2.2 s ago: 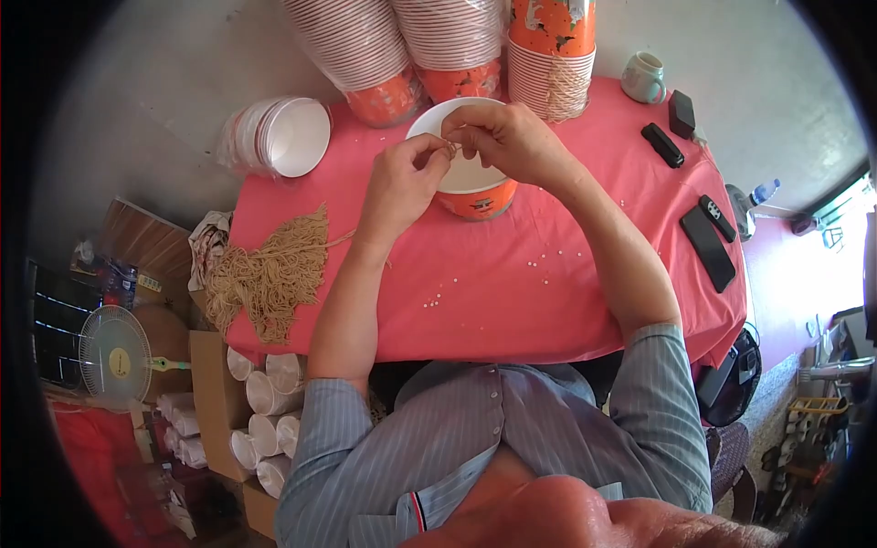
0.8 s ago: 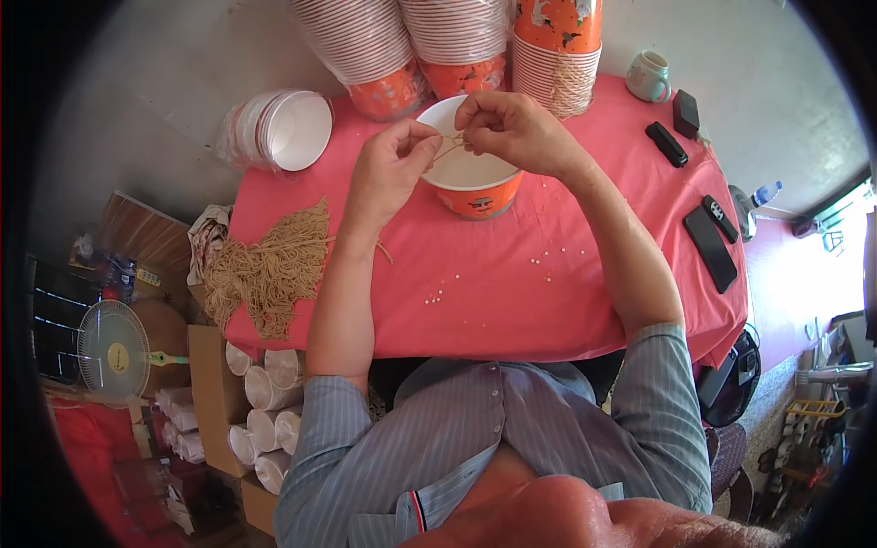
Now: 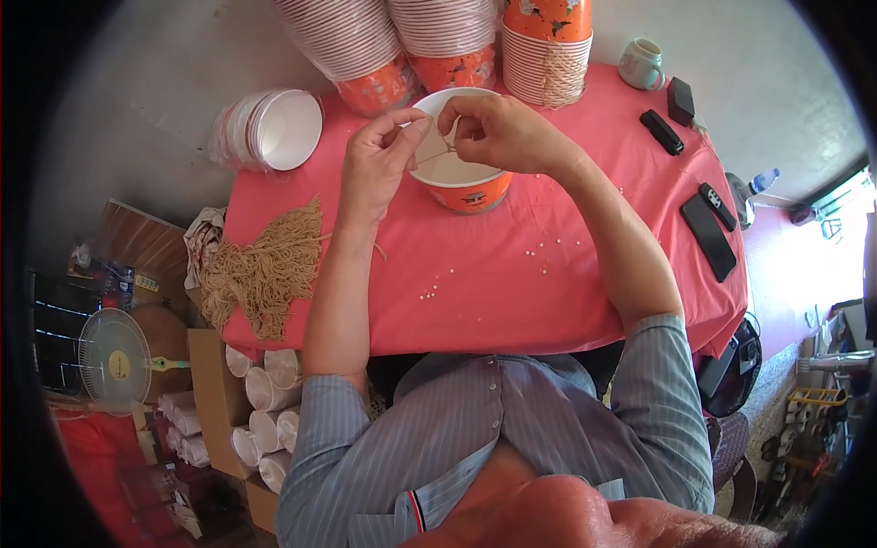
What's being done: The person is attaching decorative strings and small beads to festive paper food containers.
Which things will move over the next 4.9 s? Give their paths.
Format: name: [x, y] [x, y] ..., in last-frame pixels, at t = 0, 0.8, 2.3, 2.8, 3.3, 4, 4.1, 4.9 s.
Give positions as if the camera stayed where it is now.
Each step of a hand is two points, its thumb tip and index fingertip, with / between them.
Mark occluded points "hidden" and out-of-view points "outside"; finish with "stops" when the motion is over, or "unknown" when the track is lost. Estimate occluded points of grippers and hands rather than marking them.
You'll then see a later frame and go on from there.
orange paper bucket: [463, 159] [463, 159] [463, 159] [502, 130] [497, 152] [445, 128] [445, 118] [388, 154]
tan twine string: [441, 151] [450, 113] [462, 93] [542, 114] [447, 142] [448, 136] [449, 129] [417, 110]
left hand: [425, 124]/[429, 119] [404, 122]/[409, 121] [395, 128]/[398, 129] [427, 141]/[431, 136] [437, 149]/[443, 142] [414, 146]/[414, 134] [400, 143]/[401, 132] [363, 116]/[364, 110]
right hand: [467, 140]/[451, 127] [486, 109]/[475, 96] [538, 62]/[530, 53] [446, 149]/[445, 137] [449, 126]/[451, 131] [478, 138]/[497, 132] [490, 112]/[503, 112] [477, 165]/[480, 127]

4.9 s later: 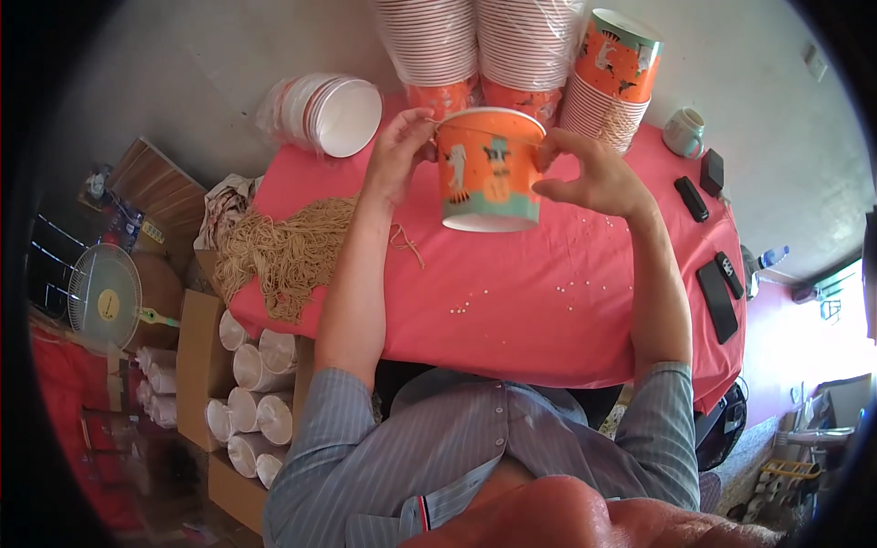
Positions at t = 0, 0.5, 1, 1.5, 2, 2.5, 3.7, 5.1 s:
orange paper bucket: [489, 170] [495, 168] [512, 190] [512, 196] [532, 192] [534, 171] [473, 161] [629, 32]
tan twine string: [488, 133] [484, 140] [495, 151] [500, 155] [505, 154] hidden hidden hidden
left hand: [432, 125]/[433, 119] [441, 135]/[447, 128] [479, 147]/[479, 136] [485, 150]/[485, 138] [502, 157]/[503, 139] [493, 155]/[494, 146] [420, 134]/[423, 126] [463, 163]/[460, 160]
right hand: [535, 198]/[543, 163] [537, 177]/[542, 159] [506, 161]/[511, 140] [504, 165]/[509, 144] [520, 152]/[522, 146] [516, 166]/[519, 160] [533, 182]/[527, 166] outside

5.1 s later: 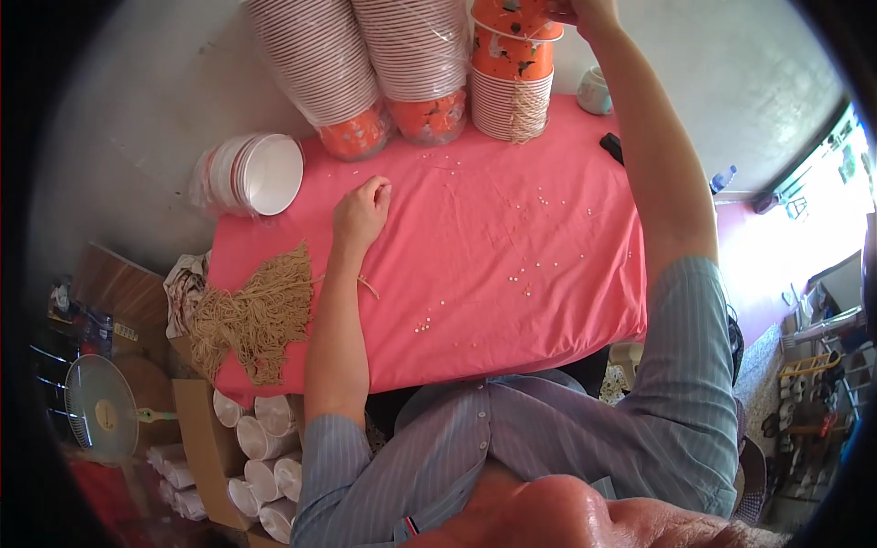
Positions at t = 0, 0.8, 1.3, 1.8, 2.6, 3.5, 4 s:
orange paper bucket: [517, 14] [512, 39] [511, 46] [510, 44] [507, 38] stops
orange paper bucket: hidden hidden hidden hidden [269, 166] [294, 170] [295, 164]
nested paper buckets in plastic sleeve: hidden hidden hidden hidden [229, 176] [246, 176] [247, 178]
left hand: [389, 187]/[387, 185] [393, 190]/[389, 188] [394, 191]/[390, 189] [339, 172]/[336, 172] [248, 211]/[246, 198] [272, 202]/[265, 200] [280, 203]/[277, 203]
right hand: outside outside outside [538, 3]/outside [255, 211]/[261, 205] [288, 214]/[290, 210] [286, 191]/[288, 191]

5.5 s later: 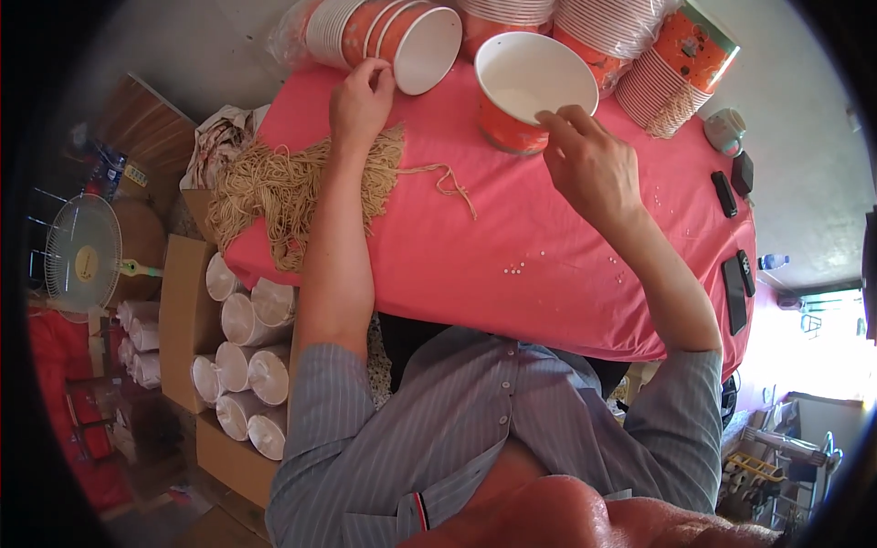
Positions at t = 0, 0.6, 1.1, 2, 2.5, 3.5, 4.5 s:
nested paper buckets in plastic sleeve: [381, 37] [384, 42] [385, 51] [400, 63] [398, 63] [408, 67] [395, 59]
tan twine string: [447, 181] [431, 171] [418, 177] [441, 179] [455, 189] [402, 183] [432, 187]
right hand: [552, 143]/[542, 125] [452, 184]/[468, 179] [444, 176]/[446, 166] [489, 189]/[484, 180] [437, 173]/[443, 194] [412, 188]/[413, 182] [424, 156]/[429, 168]

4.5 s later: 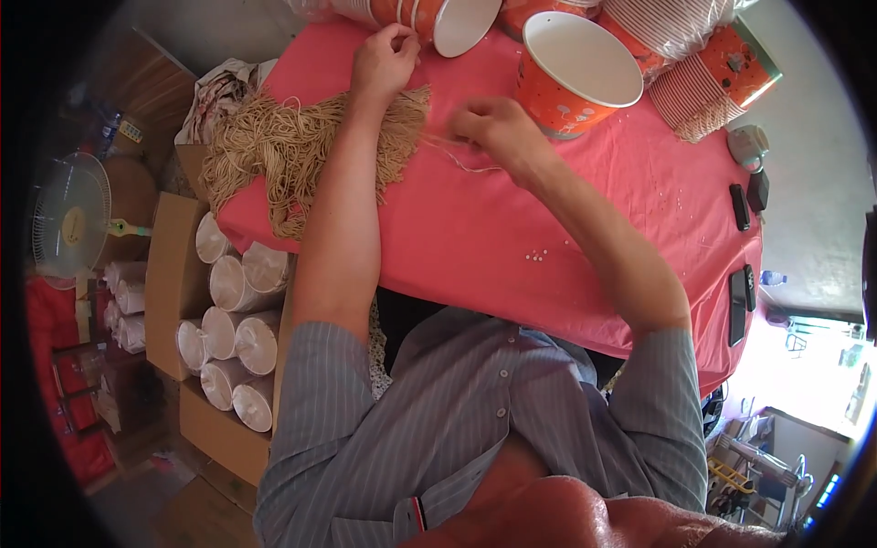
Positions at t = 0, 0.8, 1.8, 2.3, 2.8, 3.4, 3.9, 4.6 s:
nested paper buckets in plastic sleeve: [428, 16] outside [411, 1] outside stops
tan twine string: [459, 156] [589, 191] [632, 209] [661, 180] [650, 182] [636, 170] [642, 169] [633, 169]
left hand: [416, 37]/[417, 38] [410, 38]/[411, 39] [414, 41]/[414, 43] [523, 29]/[517, 20] [591, 107]/[586, 84] [597, 111]/[603, 89] [611, 95]/[610, 86] [597, 55]/[591, 53]
right hand: [454, 121]/[457, 135] [654, 199]/[650, 205] [536, 193]/[540, 188] [671, 101]/[659, 97] [624, 119]/[619, 115] [618, 113]/[612, 111] [616, 110]/[609, 109] [612, 111]/[603, 98]

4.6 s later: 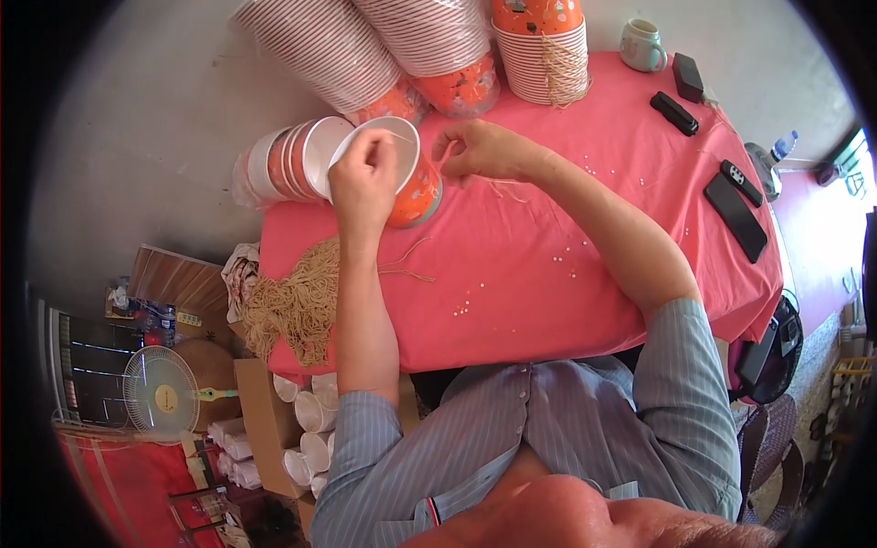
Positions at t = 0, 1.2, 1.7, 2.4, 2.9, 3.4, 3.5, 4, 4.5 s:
tan twine string: [500, 188] [482, 165] [454, 129] [455, 144] [455, 161] [460, 156] [462, 152] [446, 170] [463, 173]
left hand: [392, 140]/[392, 139] [432, 141]/[431, 137] [445, 143]/[440, 140] [442, 145]/[433, 155] [432, 129]/[431, 145] [435, 140]/[437, 144] [428, 146]/[431, 147] [431, 159]/[437, 159] [429, 160]/[436, 158]
right hand: [446, 161]/[441, 153] [427, 123]/[421, 129] [460, 118]/[455, 114] [472, 98]/[475, 92] [445, 158]/[450, 151] [465, 112]/[470, 117] [467, 111]/[476, 112] [452, 171]/[451, 170] [440, 146]/[436, 151]

